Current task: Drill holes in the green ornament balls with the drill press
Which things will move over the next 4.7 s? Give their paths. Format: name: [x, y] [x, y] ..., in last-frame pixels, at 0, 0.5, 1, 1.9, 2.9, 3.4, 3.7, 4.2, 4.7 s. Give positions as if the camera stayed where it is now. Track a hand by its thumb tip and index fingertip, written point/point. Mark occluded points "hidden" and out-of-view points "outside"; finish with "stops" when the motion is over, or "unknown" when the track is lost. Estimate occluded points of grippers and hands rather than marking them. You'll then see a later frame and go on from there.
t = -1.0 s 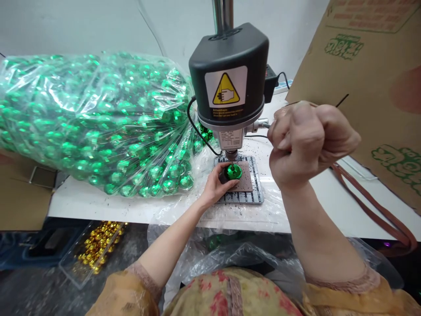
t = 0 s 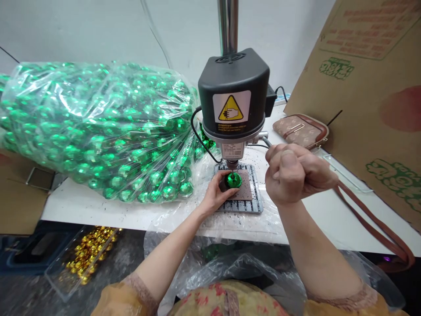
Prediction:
shiny green ornament ball: [234, 181] [233, 180] [234, 261] hidden hidden hidden hidden hidden hidden
shiny green ornament ball: hidden hidden hidden hidden [207, 176] [217, 177] [223, 173] [228, 175] [231, 175]
left hand: [239, 189]/[231, 173] [239, 188]/[231, 173] [235, 276]/[239, 258] [206, 156]/[210, 151] [210, 177]/[206, 163] [217, 176]/[214, 168] [227, 178]/[220, 166] [231, 178]/[226, 166] [235, 182]/[228, 167]
right hand: [275, 151]/[294, 181] [281, 146]/[293, 178] [295, 95]/[302, 139] [297, 101]/[294, 145] [297, 103]/[293, 147] [299, 105]/[294, 148] [298, 107]/[290, 149] [299, 109]/[297, 151] [300, 110]/[297, 150]

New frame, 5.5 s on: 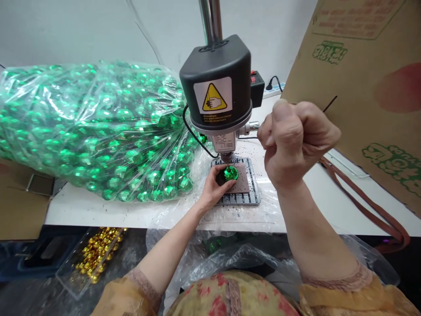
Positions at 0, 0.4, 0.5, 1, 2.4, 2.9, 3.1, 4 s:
left hand: [236, 180]/[227, 167] [236, 180]/[228, 167] [236, 180]/[228, 167] [236, 181]/[228, 167] [222, 232]/[231, 234] [212, 139]/[209, 136] unknown
right hand: [275, 104]/[284, 146] [273, 123]/[286, 157] [272, 125]/[285, 160] [267, 138]/[283, 168] [276, 88]/[284, 135] [278, 93]/[279, 136] [278, 93]/[278, 134] [277, 100]/[280, 141]

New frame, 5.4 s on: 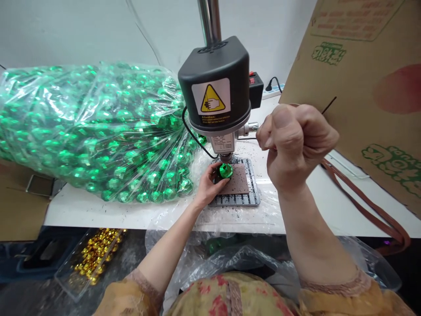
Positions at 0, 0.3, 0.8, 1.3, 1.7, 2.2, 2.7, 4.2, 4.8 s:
left hand: [230, 179]/[223, 164] [232, 181]/[225, 165] [234, 178]/[223, 166] [235, 181]/[225, 170] [235, 180]/[226, 169] [235, 180]/[226, 169] [235, 180]/[227, 169] [208, 199]/[217, 197] unknown
right hand: [276, 112]/[287, 148] [275, 113]/[288, 151] [271, 100]/[284, 145] [267, 64]/[286, 112] [271, 105]/[286, 148] [271, 125]/[284, 162] [266, 141]/[282, 168] [278, 86]/[281, 132] [275, 93]/[276, 137]

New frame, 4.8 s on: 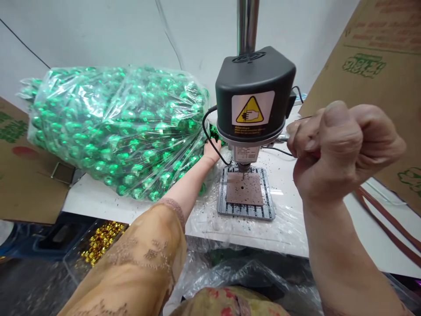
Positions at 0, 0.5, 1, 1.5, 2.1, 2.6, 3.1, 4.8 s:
shiny green ornament ball: hidden [208, 171] [234, 178] [241, 181] [243, 184] [243, 184] [243, 184] hidden
metal drill press feed lever: [285, 138] [287, 141] [294, 141] [297, 141] [293, 142] [288, 145] [287, 146] hidden
right hand: [327, 108]/[315, 154] [327, 114]/[321, 160] [331, 113]/[322, 158] [335, 113]/[324, 158] [323, 136]/[322, 170] [307, 150]/[313, 183] [299, 161]/[314, 190] unknown

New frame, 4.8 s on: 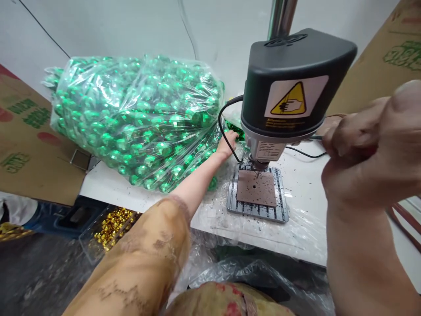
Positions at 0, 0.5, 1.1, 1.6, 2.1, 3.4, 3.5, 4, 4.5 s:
shiny green ornament ball: hidden hidden [221, 153] [243, 177] [253, 177] [257, 182] stops
metal drill press feed lever: hidden [320, 135] [322, 136] [329, 138] [337, 138] [333, 140] [332, 139] [323, 141] [320, 142]

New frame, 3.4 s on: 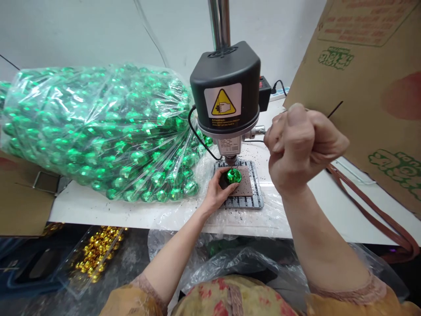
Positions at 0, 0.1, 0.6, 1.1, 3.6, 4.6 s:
shiny green ornament ball: hidden hidden hidden hidden [200, 138] [222, 171]
left hand: [239, 182]/[231, 169] [239, 182]/[231, 169] [239, 183]/[231, 169] [239, 183]/[231, 169] [203, 137]/[200, 132] [225, 171]/[220, 163]
right hand: [290, 106]/[291, 150] [289, 113]/[287, 154] [283, 131]/[292, 165] [275, 145]/[293, 172] [290, 79]/[289, 126] [293, 79]/[288, 130]

